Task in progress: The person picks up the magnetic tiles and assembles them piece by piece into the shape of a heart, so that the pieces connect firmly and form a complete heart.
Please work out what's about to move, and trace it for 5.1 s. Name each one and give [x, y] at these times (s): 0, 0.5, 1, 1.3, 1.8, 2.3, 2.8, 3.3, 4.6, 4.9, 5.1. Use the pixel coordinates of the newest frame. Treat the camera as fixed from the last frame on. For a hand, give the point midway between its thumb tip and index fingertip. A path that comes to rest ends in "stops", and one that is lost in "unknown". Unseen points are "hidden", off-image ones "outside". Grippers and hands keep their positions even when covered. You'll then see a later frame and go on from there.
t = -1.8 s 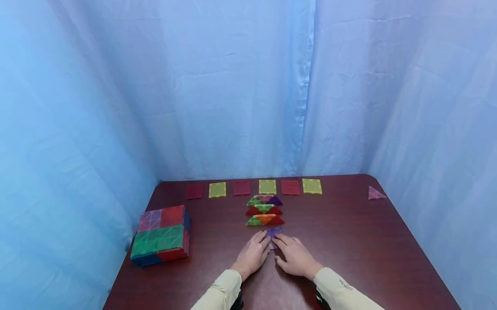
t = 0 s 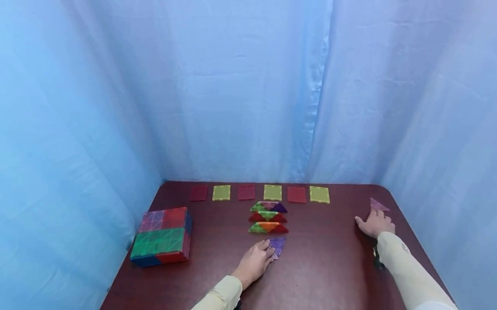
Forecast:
purple triangle tile: [277, 245] [278, 243] [277, 245] [275, 248] [273, 248] [269, 239] [268, 239] [268, 239] [270, 243] [272, 245] [274, 248]
pink triangle tile: [275, 257] [274, 256] [273, 257] [268, 257] [265, 257] [260, 242] [259, 243] [259, 242] [263, 245] [265, 247] hidden
pink triangle tile: [377, 206] [329, 232] [285, 251] [284, 259] [283, 257] [278, 245] [277, 245] [277, 244] [280, 246] [282, 247] [285, 250]
yellow square tile: [319, 195] [319, 195] [319, 195] [319, 195] [319, 195] [319, 195] [319, 195] [319, 195] [319, 195] [321, 206] [322, 207]
left hand: [278, 252] [278, 252] [277, 254] [273, 255] [270, 252] [262, 237] [260, 238] [260, 237] [267, 239] [270, 243] [272, 245]
right hand: [366, 212] [325, 243] [285, 257] [290, 252] [287, 253] [284, 239] [283, 240] [284, 240] [318, 204] [323, 212] [325, 214]

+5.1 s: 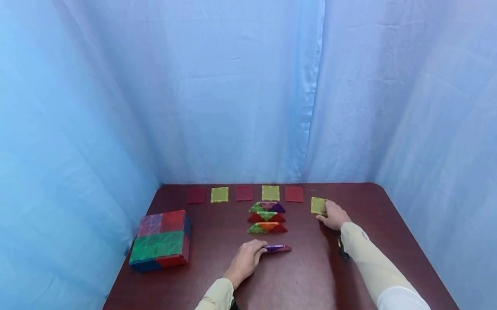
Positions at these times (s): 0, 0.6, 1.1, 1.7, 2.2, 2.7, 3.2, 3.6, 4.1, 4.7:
yellow square tile: [319, 206] [320, 220] [311, 227] [298, 236] [293, 239] stops
left hand: [271, 245] [274, 246] [275, 246] [278, 247] [278, 247] [271, 241] [262, 224] [265, 225] stops
right hand: [323, 212] [325, 219] [314, 227] [299, 236] [294, 237] stops

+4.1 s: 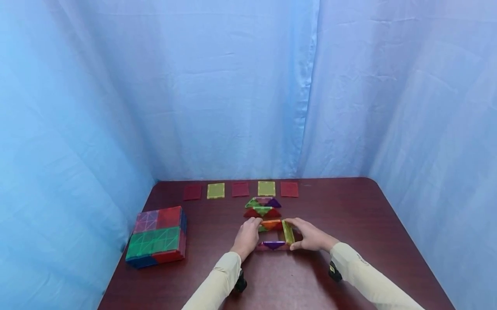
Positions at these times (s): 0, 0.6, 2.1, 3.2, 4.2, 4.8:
yellow square tile: [216, 190] [216, 190] [222, 218] [252, 223] [281, 233] [274, 233]
left hand: [266, 223] [264, 222] [232, 223] [256, 222] [283, 233] [279, 234]

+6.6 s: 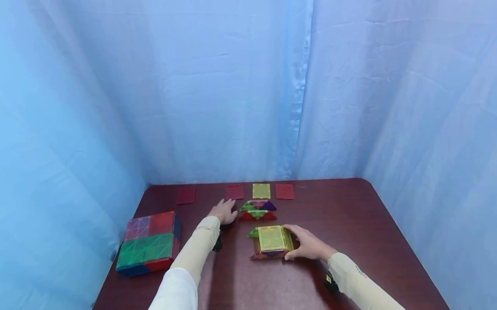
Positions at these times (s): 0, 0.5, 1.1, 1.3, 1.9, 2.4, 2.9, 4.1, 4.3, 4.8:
yellow square tile: [287, 240] [287, 240] [287, 240] [287, 240] [287, 240] [287, 240] [287, 240] hidden hidden [299, 257]
red square tile: [235, 192] [235, 193] [222, 221] [222, 229] [230, 237] [249, 238] [253, 242] [254, 245] [254, 245] [260, 239]
multicolored magnetic tile box: [148, 244] [148, 244] [148, 244] [148, 244] [148, 244] [148, 244] [148, 244] [148, 244] [150, 244] [159, 245]
left hand: [239, 205] [237, 204] [226, 234] [228, 238] [237, 233] [257, 235] [265, 237] [138, 219] [136, 226] [146, 230]
right hand: [286, 238] [287, 239] [287, 239] [287, 240] [287, 240] [286, 240] [284, 238] [262, 246] [262, 246] [269, 236]

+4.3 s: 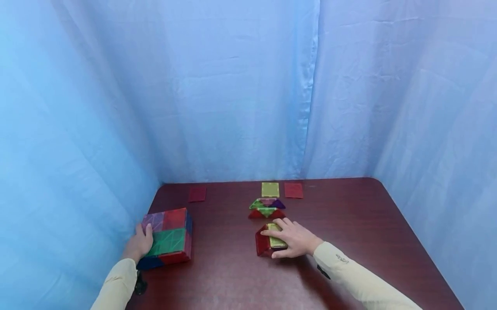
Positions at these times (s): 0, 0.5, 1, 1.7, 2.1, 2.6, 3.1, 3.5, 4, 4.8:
purple triangle tile: [280, 250] [286, 250] [307, 231] [305, 232] [302, 234] [305, 232] [319, 228] [361, 209] [374, 202] [373, 202]
pink triangle tile: [267, 254] [272, 248] [296, 226] [294, 225] [291, 227] [292, 228] [305, 223] [347, 206] [359, 199] [359, 199]
pink triangle tile: hidden [297, 255] [312, 247] [310, 247] [308, 249] [307, 249] [325, 241] [368, 221] [382, 215] [381, 215]
yellow square tile: hidden [307, 254] [321, 250] [315, 256] [315, 256] hidden hidden hidden hidden hidden
yellow square tile: [277, 236] [284, 233] [316, 225] hidden hidden [310, 230] [324, 225] hidden hidden hidden
multicolored magnetic tile box: [164, 238] [172, 239] [203, 246] [263, 261] [276, 260] [274, 261] [290, 257] [333, 231] [345, 226] [348, 225]
left hand: [150, 221] [160, 225] [191, 230] [248, 244] [258, 245] [253, 249] [268, 248] [309, 224] [322, 219] [208, 191]
right hand: [271, 243] [278, 233] [307, 218] [304, 219] [301, 223] [308, 231] [331, 235] [373, 217] [386, 212] [289, 202]

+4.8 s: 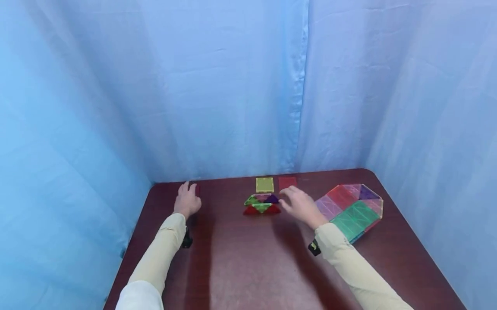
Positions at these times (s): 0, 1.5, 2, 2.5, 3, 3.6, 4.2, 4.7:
red square tile: [191, 190] hidden [231, 234] [233, 230] [241, 231] stops
red-green-red tile trapezoid: [262, 208] [265, 233] [266, 232] [266, 236] [262, 240] stops
right hand: [284, 197] [275, 230] [276, 230] [277, 234] [272, 238] [269, 240] [268, 230] [272, 194]

